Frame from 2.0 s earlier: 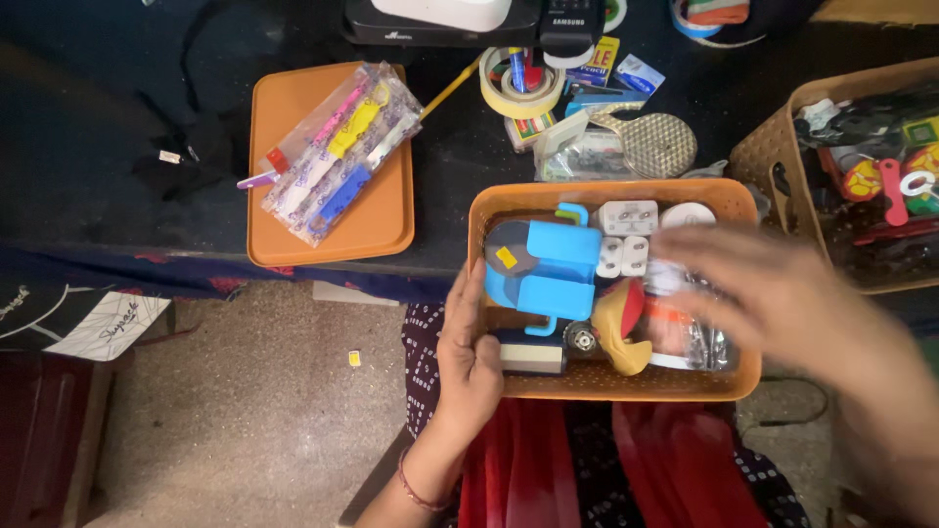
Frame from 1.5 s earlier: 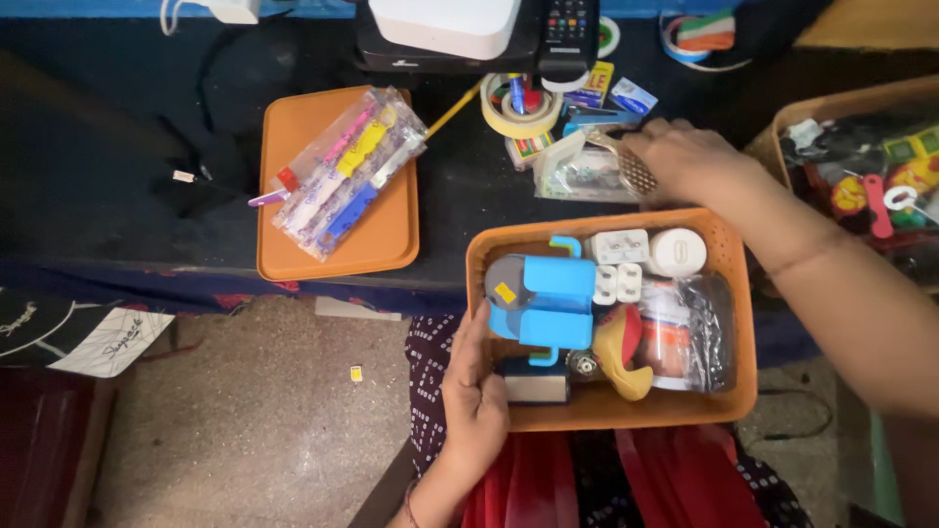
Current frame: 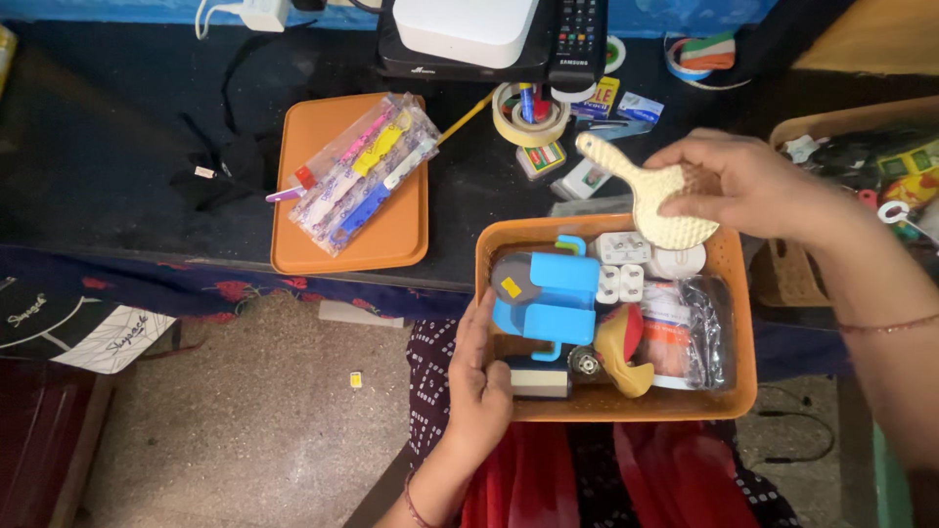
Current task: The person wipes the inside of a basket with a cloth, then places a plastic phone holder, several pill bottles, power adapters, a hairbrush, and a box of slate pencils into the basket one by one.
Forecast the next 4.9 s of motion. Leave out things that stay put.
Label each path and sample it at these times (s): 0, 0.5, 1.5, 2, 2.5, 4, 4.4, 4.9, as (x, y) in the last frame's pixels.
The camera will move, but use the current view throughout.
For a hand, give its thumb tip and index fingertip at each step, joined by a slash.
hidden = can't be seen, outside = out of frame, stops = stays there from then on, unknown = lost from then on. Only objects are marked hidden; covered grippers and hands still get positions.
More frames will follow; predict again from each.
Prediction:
gold hairbrush: (663, 198) (567, 294) (526, 342) (524, 341) (523, 341) (555, 334) stops
small clear box of pins: (584, 179) (584, 179) (584, 179) (584, 179) (584, 179) hidden (574, 151) (514, 267)
left hand: (492, 374)/(491, 290) (498, 373)/(490, 289) (494, 366)/(487, 286) (493, 362)/(488, 283) (493, 359)/(489, 284) (491, 354)/(492, 274) (493, 349)/(494, 272) (493, 346)/(498, 266)
right hand: (666, 222)/(651, 163) (560, 265)/(544, 262) (560, 363)/(552, 317) (561, 372)/(543, 346) (577, 377)/(520, 329) (567, 155)/(552, 143) (583, 182)/(572, 125) (543, 257)/(514, 247)

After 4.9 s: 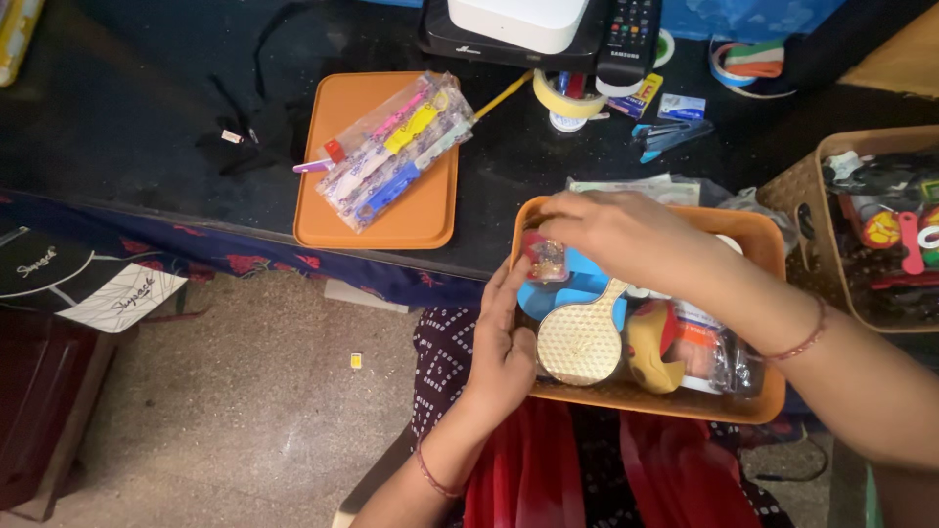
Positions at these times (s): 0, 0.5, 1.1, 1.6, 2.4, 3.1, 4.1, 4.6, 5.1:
small clear box of pins: (547, 260) (545, 255) (564, 221) stops
Eagle slate pencil box: (635, 95) (635, 95) (635, 95) (636, 90) (670, 89) (714, 234) (685, 263) stops
blue stapler: (671, 138) (671, 138) (671, 138) (671, 138) (671, 138) (671, 138) (671, 138) (678, 134) (714, 107)
left hand: (516, 338)/(529, 257) (517, 335)/(526, 251) (516, 333)/(527, 250) (515, 333)/(526, 251) (515, 326)/(529, 247) (521, 315)/(536, 234) stops
right hand: (575, 252)/(547, 239) (569, 279)/(545, 223) (567, 258)/(564, 214) (636, 107)/(655, 67) (697, 113)/(704, 66) (763, 228)/(707, 178) (736, 271)/(698, 242) (709, 129)/(668, 105) (712, 132)/(705, 93)

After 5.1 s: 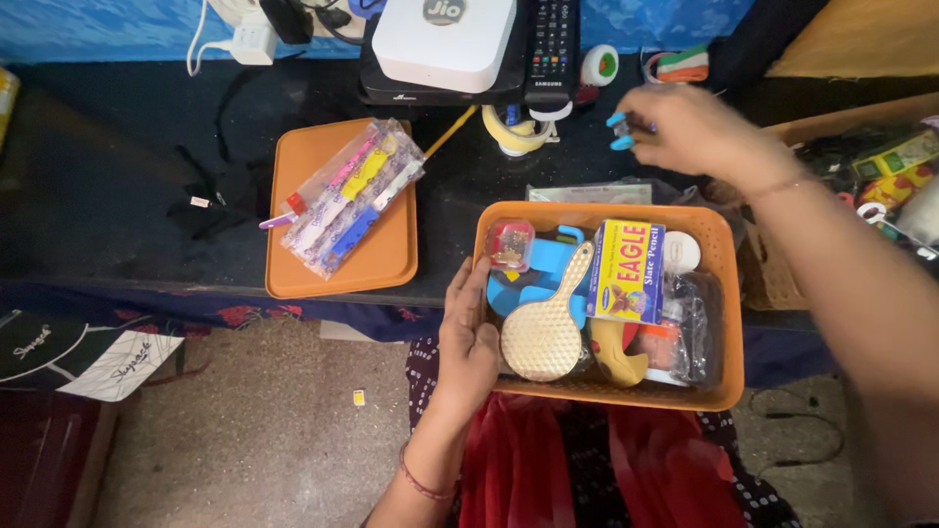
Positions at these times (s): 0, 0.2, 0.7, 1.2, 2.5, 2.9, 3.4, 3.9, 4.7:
gold hairbrush: (546, 329) (546, 329) (546, 329) hidden (550, 248) (523, 295) (505, 311) stops
Eagle slate pencil box: (627, 271) (627, 271) (626, 270) (626, 270) (596, 266) (597, 259) (585, 248) (580, 258) (578, 261)
blue stapler: (628, 131) (661, 213) (671, 272) (665, 281) (654, 271) (669, 262) stops
small blue and white box: (630, 127) (630, 127) (630, 127) (630, 127) (630, 127) (630, 127) (620, 131) (621, 233) (618, 278)
left hand: (485, 338)/(488, 259) (477, 332)/(490, 257) (473, 331)/(487, 257) (587, 338)/(618, 290) (581, 311)/(586, 284) (590, 322)/(606, 292) (585, 306)/(619, 275) (575, 317)/(586, 271) (538, 312)/(528, 268)
right hand: (638, 150)/(626, 116) (687, 217)/(666, 188) (696, 305)/(643, 283) (671, 327)/(681, 287) (658, 322)/(647, 272) (680, 224)/(675, 186) (635, 135)/(599, 121) (647, 232)/(618, 213) (615, 300)/(615, 279)

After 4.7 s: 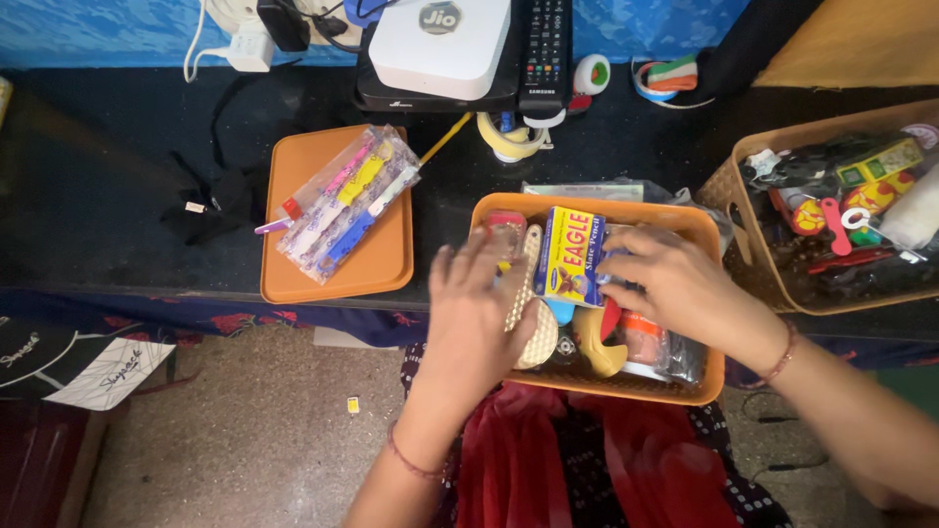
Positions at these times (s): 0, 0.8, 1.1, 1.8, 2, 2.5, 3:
orange plastic basket: (593, 296) (593, 296) (593, 296) (592, 289) (574, 285) (530, 271) (534, 272)
gold hairbrush: (533, 320) (541, 336) (529, 301) stops
small blue and white box: (609, 270) (621, 266) (627, 241) stops
left hand: (530, 306)/(521, 262) (550, 308)/(558, 290) (512, 315)/(524, 272) (471, 299)/(469, 259) (449, 298)/(449, 260) (413, 315)/(399, 273) (396, 318)/(376, 274)
right hand: (607, 295)/(607, 274) (637, 288)/(623, 274) (695, 263)/(690, 237) (728, 280)/(712, 235) (702, 279)/(690, 233) (652, 263)/(651, 219) (900, 220)/outside

